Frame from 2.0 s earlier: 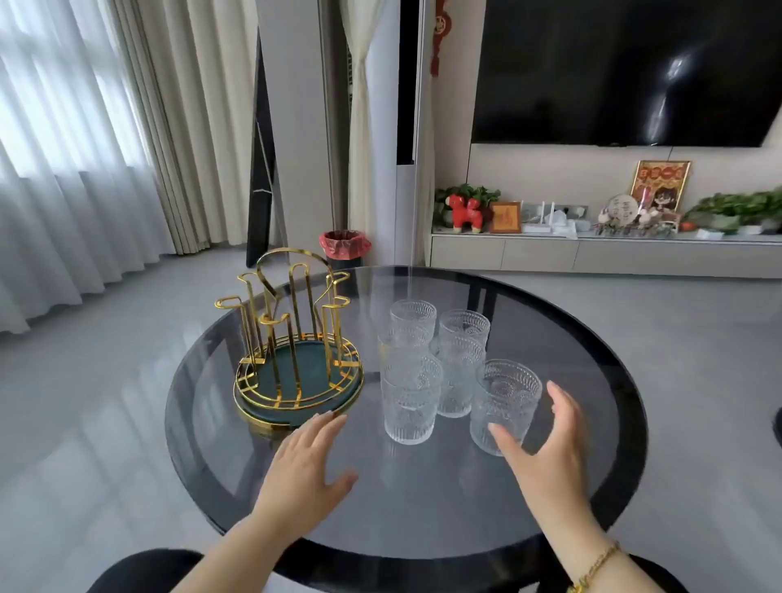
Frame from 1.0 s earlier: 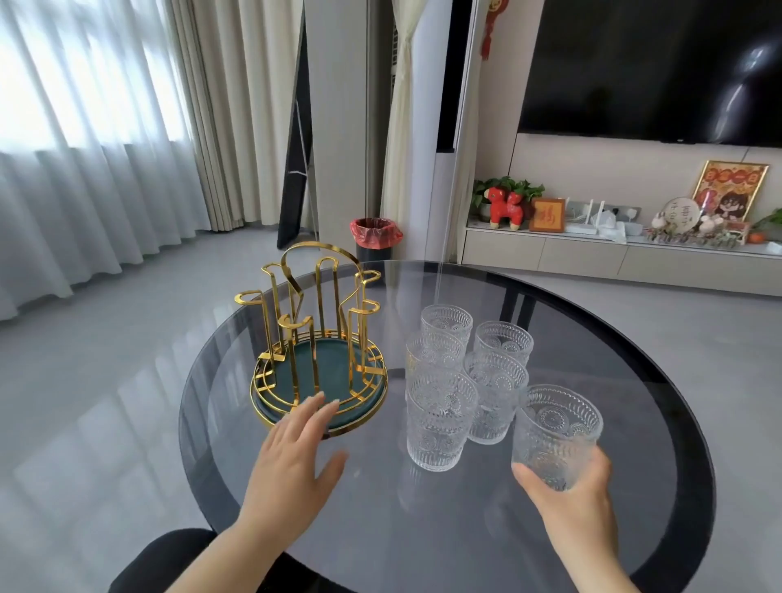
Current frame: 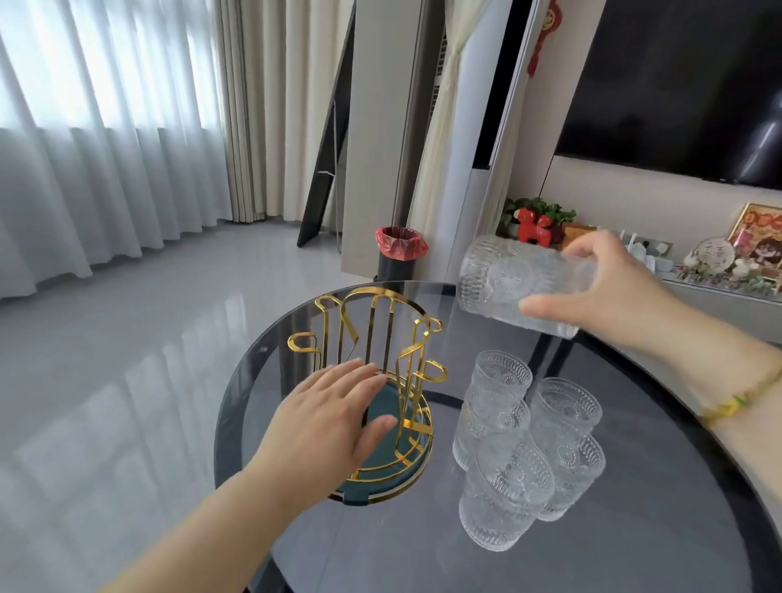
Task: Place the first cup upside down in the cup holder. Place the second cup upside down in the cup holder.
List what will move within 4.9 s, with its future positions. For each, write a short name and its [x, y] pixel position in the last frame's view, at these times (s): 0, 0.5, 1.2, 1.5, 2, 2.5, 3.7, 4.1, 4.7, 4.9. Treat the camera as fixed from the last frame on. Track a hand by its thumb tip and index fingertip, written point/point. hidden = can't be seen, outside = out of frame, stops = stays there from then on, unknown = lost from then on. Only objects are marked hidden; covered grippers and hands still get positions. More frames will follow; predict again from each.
clear ribbed glass cup: [523, 286] [399, 262] [379, 327] stops
clear ribbed glass cup: [505, 494] [505, 494] [505, 494] [505, 494] [505, 494] [505, 494] [503, 508] [523, 430] [483, 314] [473, 301]
left hand: [404, 393]/[386, 388] [394, 400]/[382, 355] [384, 417]/[380, 393] [388, 399]/[386, 341] [383, 433]/[376, 374] [375, 427]/[374, 378] [364, 422]/[370, 371] [371, 418]/[373, 371] [370, 428]/[377, 398] [369, 427]/[375, 397]
right hand: [512, 304]/[553, 250] [383, 258]/[408, 212] [358, 326]/[366, 282] [360, 324]/[366, 279] [384, 298]/[398, 259] [578, 475]/[601, 444] [463, 548]/[511, 487] [518, 460]/[521, 412] [474, 327]/[496, 282] [464, 311]/[473, 264]

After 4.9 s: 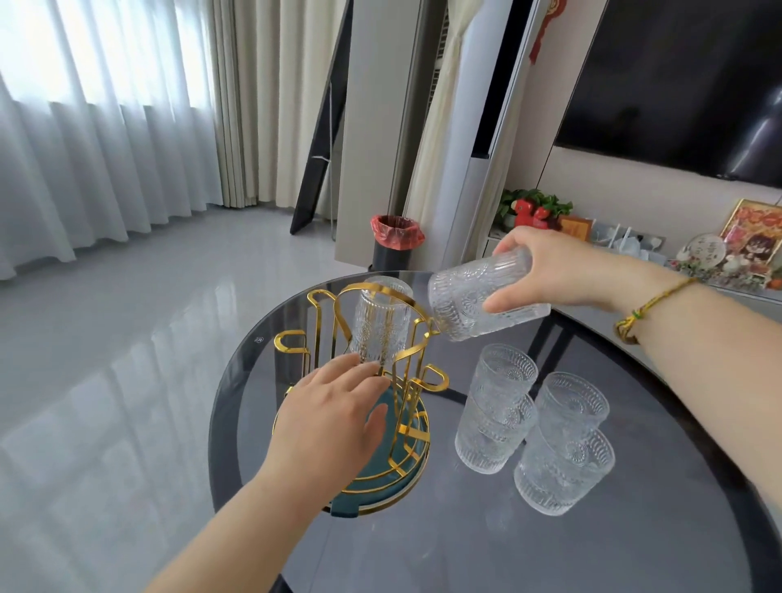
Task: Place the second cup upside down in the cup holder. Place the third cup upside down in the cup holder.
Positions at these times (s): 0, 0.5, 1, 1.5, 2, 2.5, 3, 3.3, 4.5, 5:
clear ribbed glass cup: [486, 295] [438, 332] [423, 353] [435, 344] stops
clear ribbed glass cup: [562, 470] [562, 470] [562, 470] [562, 470] [562, 470] [563, 461] [572, 471] [565, 414] [421, 408] [421, 415]
left hand: [375, 426]/[382, 394] [382, 421]/[391, 395] [381, 416]/[391, 393] [374, 416]/[384, 392] [426, 504]/[434, 474] [433, 551]/[434, 505] [398, 558]/[406, 516] [336, 529]/[344, 482] [337, 493]/[316, 434] [338, 495]/[317, 433]
right hand: [478, 305]/[487, 256] [422, 348]/[422, 287] [404, 367]/[407, 312] [442, 365]/[455, 291] [546, 508]/[603, 463] [520, 482]/[578, 459] [534, 499]/[586, 455] [536, 459]/[587, 402] [410, 426]/[396, 343] [405, 418]/[387, 352]

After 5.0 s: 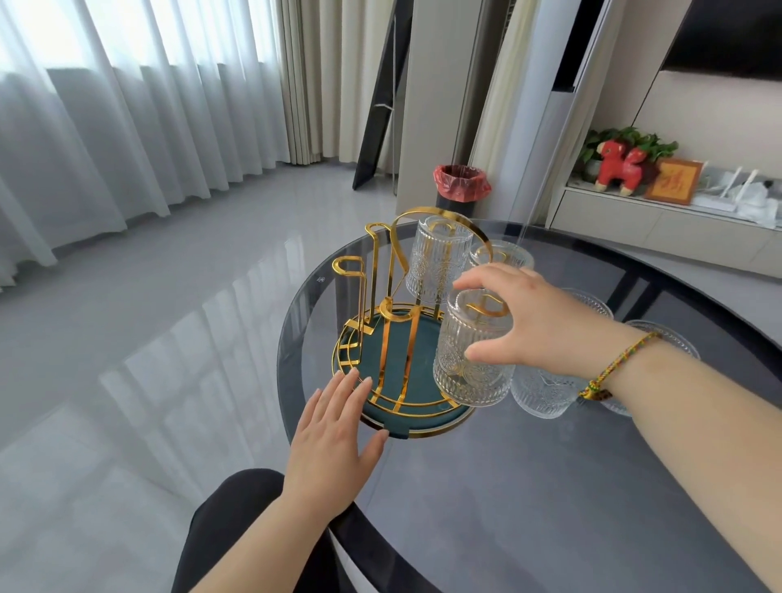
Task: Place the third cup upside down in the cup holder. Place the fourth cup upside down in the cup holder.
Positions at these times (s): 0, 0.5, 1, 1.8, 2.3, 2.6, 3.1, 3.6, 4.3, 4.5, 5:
clear ribbed glass cup: [546, 384] [546, 384] [546, 384] [565, 367] [615, 251] [475, 135] [379, 171] [375, 242] [373, 259] [374, 259] [382, 253]
left hand: [390, 418]/[371, 361] [406, 437]/[390, 379] [444, 462]/[430, 427] [434, 446]/[418, 387] [390, 402]/[364, 355] [376, 414]/[362, 352] [376, 395]/[358, 348] [375, 399]/[357, 351] [397, 424]/[375, 376] [383, 403]/[360, 349] [386, 402]/[367, 354]
right hand: [457, 346]/[441, 281] [499, 350]/[506, 278] [528, 414]/[599, 380] [524, 385]/[585, 362] [565, 304]/[628, 227] [461, 175]/[486, 88] [358, 179]/[368, 111] [363, 247]/[360, 196] [365, 267]/[359, 219] [359, 256]/[359, 210] [480, 171]/[472, 155]

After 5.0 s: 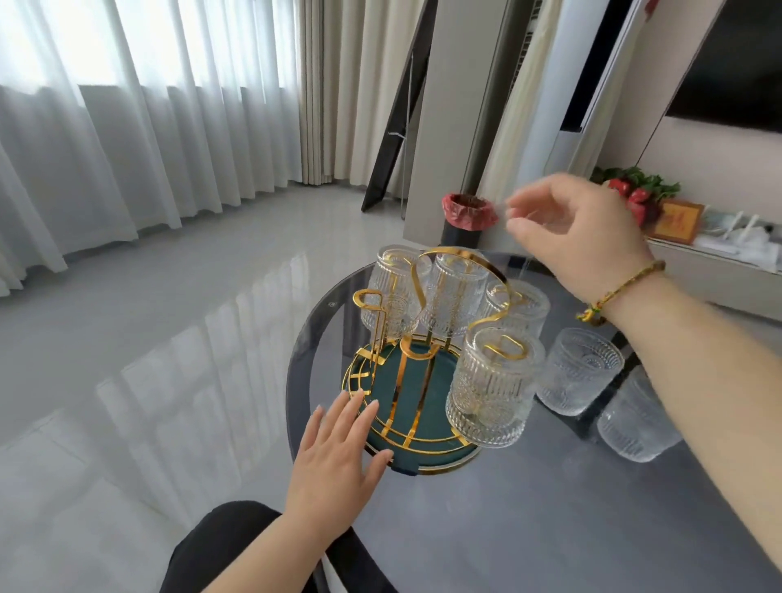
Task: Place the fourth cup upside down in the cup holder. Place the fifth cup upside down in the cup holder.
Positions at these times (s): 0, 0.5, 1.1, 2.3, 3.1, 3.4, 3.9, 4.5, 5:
clear ribbed glass cup: [640, 418] [640, 418] [648, 407] [523, 263] [374, 302] [367, 322] [362, 331] stops
left hand: [396, 434]/[378, 383] [497, 578]/[502, 518] [514, 528]/[510, 476] [388, 441]/[366, 390] [392, 443]/[375, 395] [392, 444]/[378, 397] [391, 444]/[376, 397] [391, 443]/[376, 397] [421, 494]/[410, 440]
right hand: [503, 217]/[496, 203] [623, 471]/[668, 449] [604, 422]/[677, 418] [515, 316]/[529, 219] [374, 323]/[352, 248] [365, 339]/[341, 267] [360, 344]/[335, 263] [353, 334]/[340, 250] [577, 367]/[607, 331]

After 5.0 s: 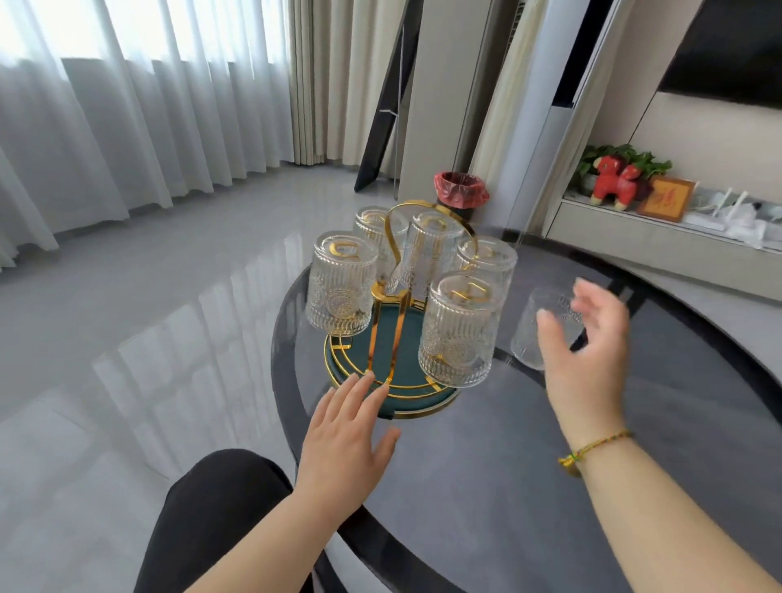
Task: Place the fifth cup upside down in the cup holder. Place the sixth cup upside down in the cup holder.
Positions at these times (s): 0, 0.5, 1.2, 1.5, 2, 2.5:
clear ribbed glass cup: [542, 330] [542, 330] [563, 329] [615, 286] [462, 247] [378, 277]
left hand: [395, 435]/[386, 387] [400, 421]/[394, 375] [394, 413]/[386, 368] [382, 405]/[367, 359] [339, 383]/[343, 348] [330, 381]/[342, 347]
right hand: [536, 311]/[565, 278] [507, 355]/[580, 346] [525, 344]/[570, 343] [580, 314]/[621, 280] [466, 256]/[492, 170] [360, 280]/[362, 202]

